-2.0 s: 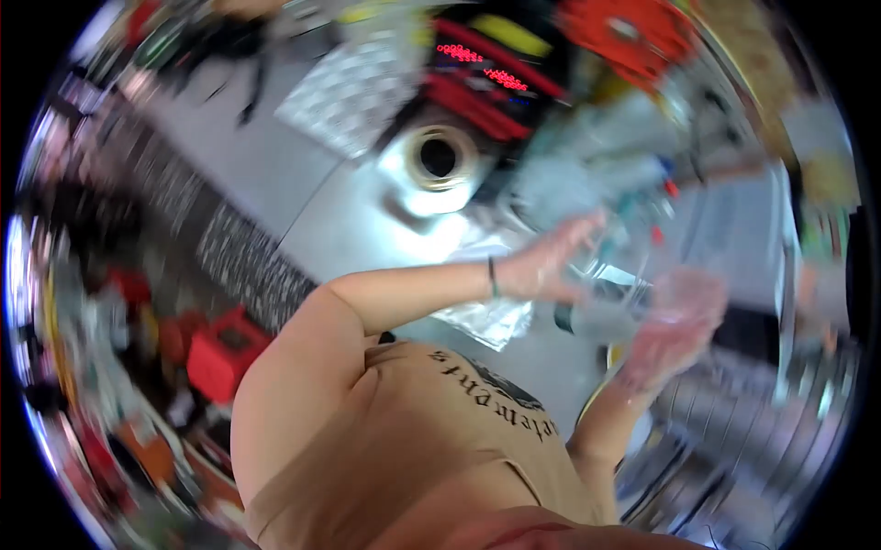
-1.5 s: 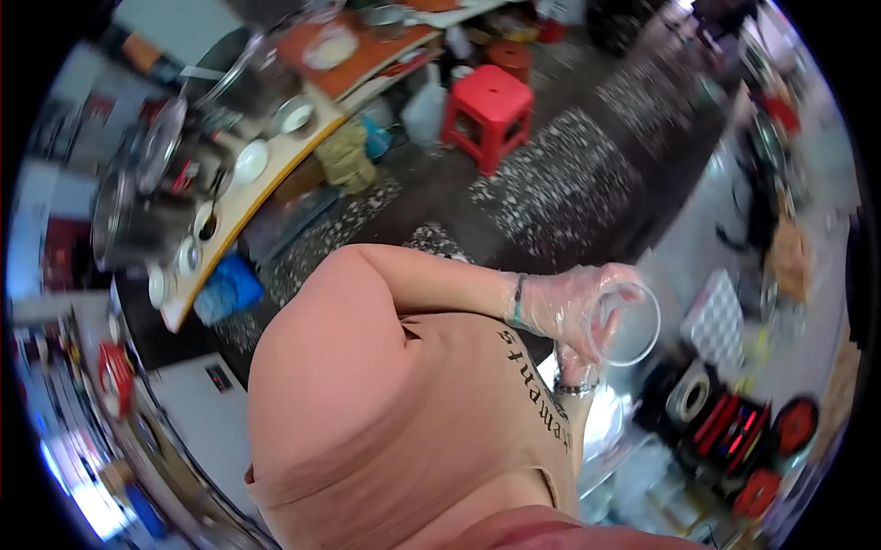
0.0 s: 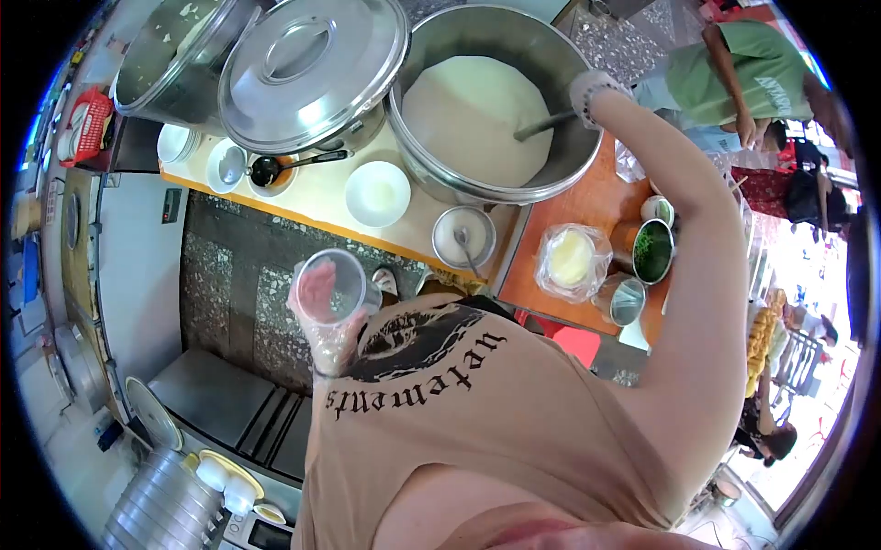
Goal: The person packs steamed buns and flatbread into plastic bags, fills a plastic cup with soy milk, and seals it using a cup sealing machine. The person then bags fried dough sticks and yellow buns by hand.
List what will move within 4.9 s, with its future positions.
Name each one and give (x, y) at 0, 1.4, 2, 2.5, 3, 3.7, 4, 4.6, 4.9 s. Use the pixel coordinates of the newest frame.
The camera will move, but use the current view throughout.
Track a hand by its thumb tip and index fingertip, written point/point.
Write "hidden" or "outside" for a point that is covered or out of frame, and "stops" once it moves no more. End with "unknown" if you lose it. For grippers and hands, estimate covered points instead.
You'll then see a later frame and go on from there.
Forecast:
clear plastic cup: (335, 287) (309, 234) (338, 149) (438, 62) (476, 69) (483, 76) (483, 81) (496, 76) (496, 80)
long steel ladle: (542, 126) (493, 133) (490, 123) (542, 143) (577, 177) (596, 196) (606, 197) (614, 210) (615, 217)
left hand: (370, 310)/(304, 267) (337, 273)/(290, 198) (368, 196)/(314, 117) (465, 96)/(416, 33) (489, 99)/(465, 42) (498, 106)/(488, 68) (505, 111)/(491, 65) (515, 113)/(489, 52) (517, 109)/(489, 52)
right hand: (587, 116)/(592, 107) (507, 163)/(515, 172) (530, 175)/(535, 184) (580, 253)/(570, 252) (611, 311)/(609, 317) (614, 337)/(614, 327) (618, 347)/(621, 323) (620, 360)/(620, 350) (619, 366)/(619, 360)

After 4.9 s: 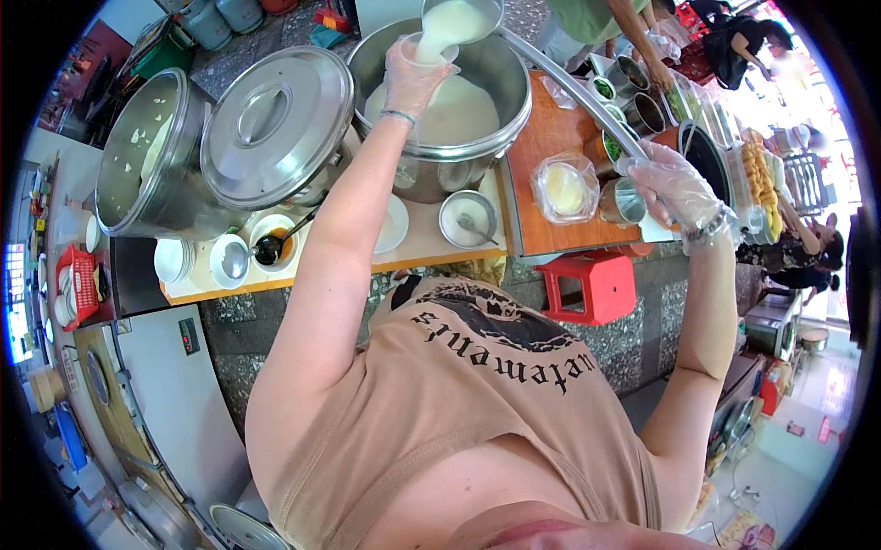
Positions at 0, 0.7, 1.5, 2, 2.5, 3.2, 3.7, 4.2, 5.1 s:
clear plastic cup: (429, 56) (430, 58) (434, 58) (434, 54) (425, 90) (562, 288) (592, 477) outside outside
long steel ladle: (553, 74) (552, 73) (557, 69) (564, 54) (501, 101) hidden hidden hidden hidden
left hand: (455, 67)/(415, 41) (452, 73)/(403, 45) (463, 70)/(413, 41) (461, 69)/(411, 40) (451, 113)/(413, 66) (563, 364)/(599, 311) (576, 544)/(606, 518) outside/(608, 549) (597, 549)/outside
right hand: (632, 167)/(631, 169) (631, 174)/(631, 172) (637, 175)/(635, 173) (648, 156)/(639, 152) (530, 131)/(538, 142) (598, 367)/(640, 343) (574, 532)/(607, 529) outside outside

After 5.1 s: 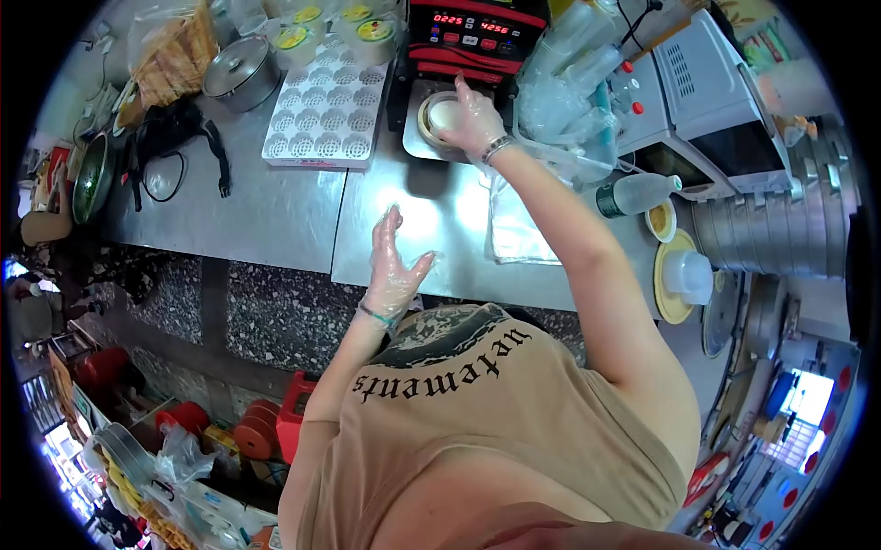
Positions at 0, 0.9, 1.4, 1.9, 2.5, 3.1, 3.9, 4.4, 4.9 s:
small clear plastic bag: hidden outside outside outside (664, 152) (618, 175) (580, 190) (598, 178) (623, 206)
left hand: (432, 257)/(394, 207) (599, 170)/(598, 118) (601, 147)/(594, 105) (593, 154)/(590, 111) (649, 163)/(638, 139) (589, 163)/(591, 166) (568, 180)/(565, 179) (591, 177)/(587, 176) (621, 200)/(618, 188)
right hand: (439, 132)/(462, 80) outside outside outside (676, 120)/(659, 122) (653, 166)/(642, 170) (751, 99)/(759, 85) (788, 124)/(803, 116) (630, 207)/(624, 201)

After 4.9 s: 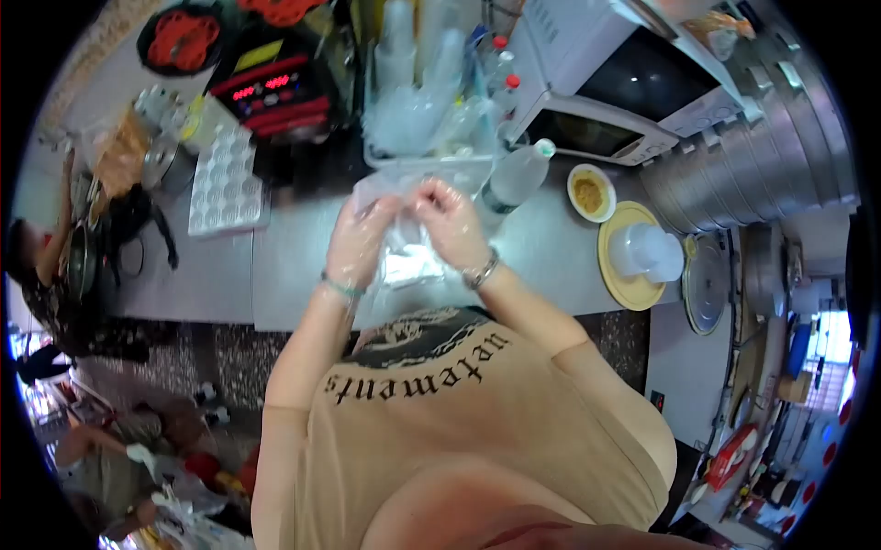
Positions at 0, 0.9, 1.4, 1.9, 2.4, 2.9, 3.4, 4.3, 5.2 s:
clear plastic cup: (297, 154) (297, 154) (297, 154) (297, 154) (297, 154) (290, 169) (291, 169) (311, 268) (312, 280)
small clear plastic bag: (402, 206) (373, 212) (323, 240) (291, 276) (307, 263) (318, 275) (313, 284) stops
left hand: (393, 200)/(394, 188) (343, 229)/(341, 213) (300, 244)/(289, 217) (260, 276)/(264, 258) (279, 256)/(287, 240) (292, 273)/(296, 269) (291, 281)/(294, 278) (306, 264)/(313, 263) (288, 267)/(294, 264)
right hand: (407, 204)/(406, 199) (401, 197)/(397, 175) (352, 222)/(344, 217) (492, 340)/(507, 336) (500, 348)/(508, 352) (274, 178)/(286, 150) (268, 176)/(286, 140) (308, 274)/(312, 241) (326, 256)/(332, 257)

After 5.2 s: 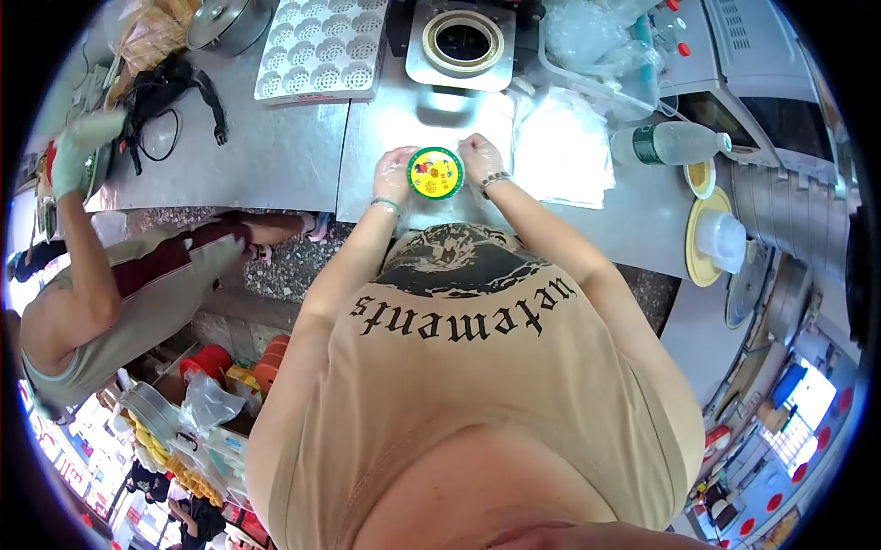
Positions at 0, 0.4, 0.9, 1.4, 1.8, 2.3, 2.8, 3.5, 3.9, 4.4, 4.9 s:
clear plastic cup: (435, 173) (443, 170) (443, 168) (446, 170) (436, 176) (436, 176) (436, 176) (443, 171) (458, 181) hidden hidden
small clear plastic bag: (438, 181) (441, 178) (455, 175) (453, 166) (446, 170) (432, 178) (404, 185) (421, 179) (453, 191) (385, 410) (389, 510)
wrapped drinking straw: hidden hidden hidden hidden hidden (623, 65) (397, 161) hidden hidden hidden hidden
left hand: (409, 153)/(416, 150) (397, 160)/(393, 158) (446, 165)/(438, 155) (431, 145)/(430, 128) (413, 147)/(413, 131) (395, 177)/(394, 168) (381, 161)/(384, 169) (384, 166)/(388, 168) (413, 208)/(418, 203) (399, 447)/(392, 439) (425, 516)/(412, 523)
right hand: (459, 149)/(463, 152) (473, 149)/(475, 144) (470, 155)/(468, 162) (477, 154)/(482, 158) (579, 48)/(586, 41) (623, 51)/(621, 37) (405, 185)/(388, 174) (429, 186)/(423, 157) (456, 168)/(459, 180) (391, 419)/(388, 412) (426, 536)/(426, 534)

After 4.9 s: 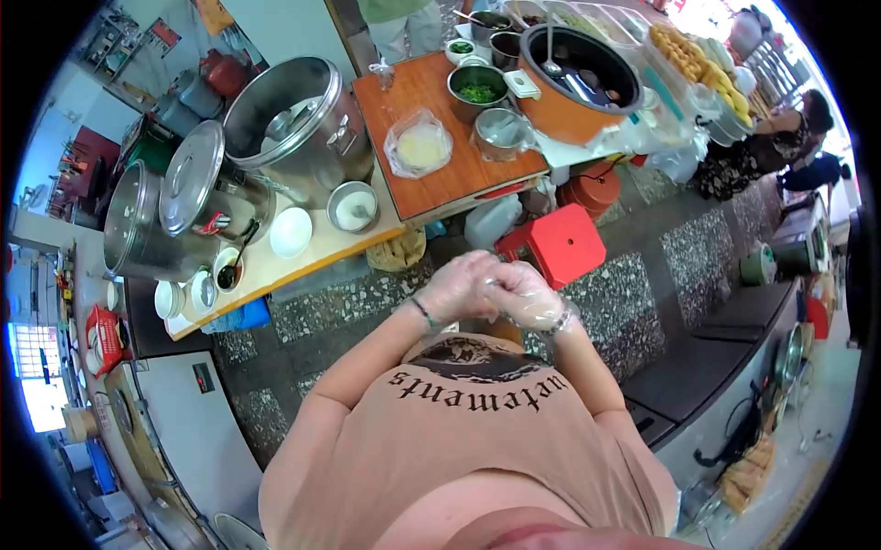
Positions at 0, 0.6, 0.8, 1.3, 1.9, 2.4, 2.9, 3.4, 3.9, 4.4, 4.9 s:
clear plastic cup: hidden (442, 88) (426, 60) (422, 83) (430, 86) (431, 83) (431, 83) (431, 83) (431, 83) (431, 83) hidden
small clear plastic bag: (561, 310) (441, 66) (424, 41) (420, 74) (429, 81) (431, 80) (431, 80) (431, 80) (431, 80) (431, 80) hidden
bagged bowl of pale yellow food: (418, 146) (414, 135) (418, 144) (424, 164) (424, 163) (420, 154) (425, 137) (425, 136) (425, 136) (425, 136) hidden
left hand: (492, 309)/(500, 269) (429, 117)/(401, 103) (412, 123)/(392, 115) (397, 143)/(388, 138) (388, 131)/(388, 138) (389, 129)/(392, 138) (419, 99)/(412, 80) (652, 231)/(655, 208) (728, 200)/(733, 181) (737, 145)/(735, 126) (716, 78)/(704, 61)
right hand: (487, 290)/(487, 291) (435, 37)/(436, 45) (422, 19)/(420, 24) (418, 54)/(417, 55) (429, 66)/(433, 67) (412, 142)/(410, 131) (451, 136)/(447, 134) (654, 268)/(652, 256) (732, 292)/(732, 285) (766, 212)/(765, 207) (763, 155)/(759, 152)

